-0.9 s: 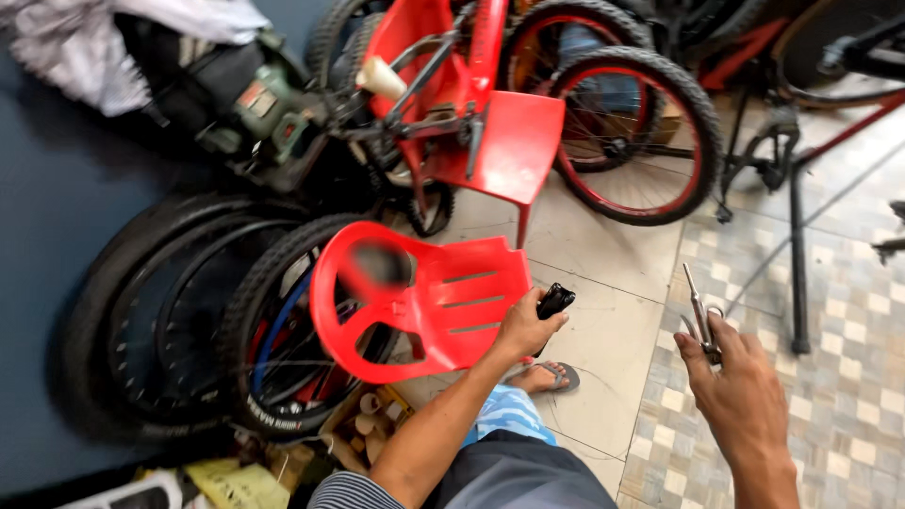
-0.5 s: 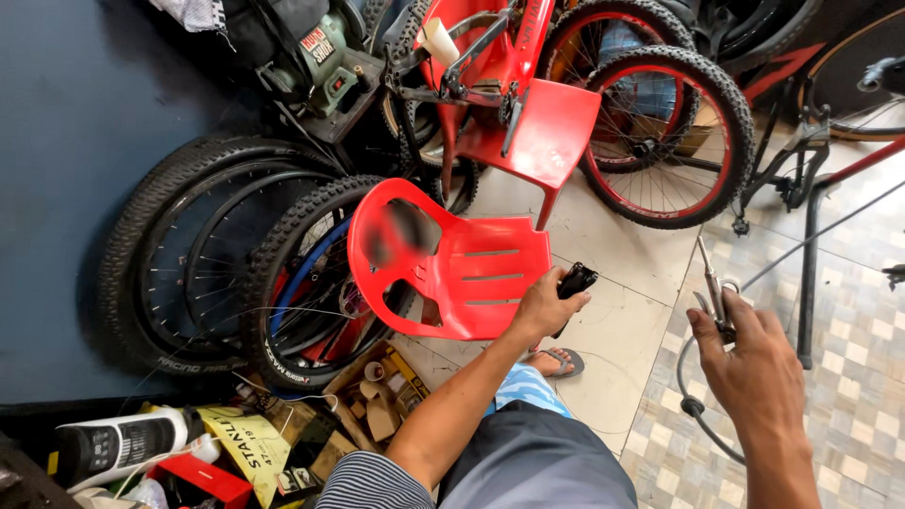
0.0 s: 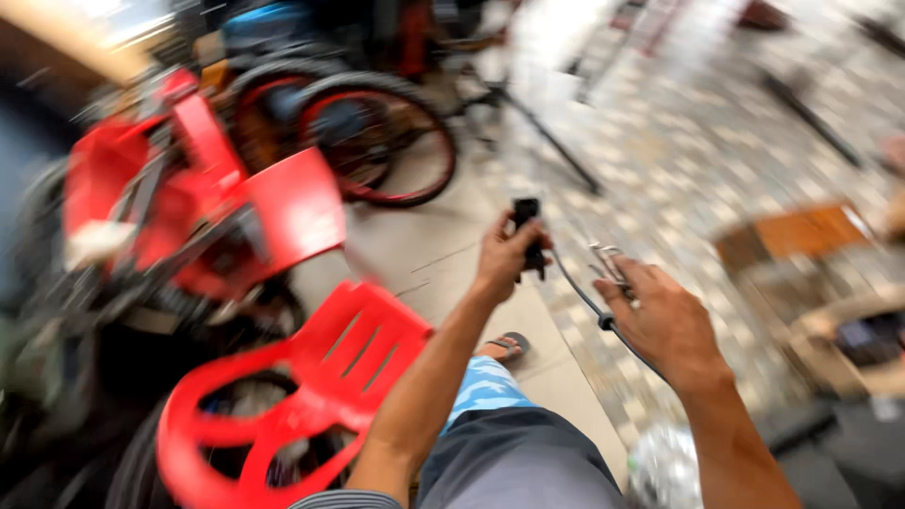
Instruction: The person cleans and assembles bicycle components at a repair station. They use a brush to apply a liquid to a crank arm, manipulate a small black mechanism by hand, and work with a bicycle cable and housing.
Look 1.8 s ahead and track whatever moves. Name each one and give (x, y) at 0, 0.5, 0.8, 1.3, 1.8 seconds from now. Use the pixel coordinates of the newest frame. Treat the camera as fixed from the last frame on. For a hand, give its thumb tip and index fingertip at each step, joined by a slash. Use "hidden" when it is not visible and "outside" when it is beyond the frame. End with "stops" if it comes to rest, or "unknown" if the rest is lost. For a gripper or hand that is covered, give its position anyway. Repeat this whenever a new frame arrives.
small black bicycle linkage: (529, 236) (653, 204) (686, 196) (687, 195) (649, 218)
metal air blow gun with hose: (617, 273) (671, 264) (693, 237) (713, 216) (681, 232)
left hand: (537, 222)/(532, 219) (655, 185)/(668, 177) (692, 179)/(704, 169) (692, 179)/(711, 178) (663, 206)/(667, 195)
right hand: (598, 283)/(615, 261) (658, 266)/(678, 268) (680, 239)/(698, 245) (704, 218)/(714, 231) (676, 234)/(684, 244)

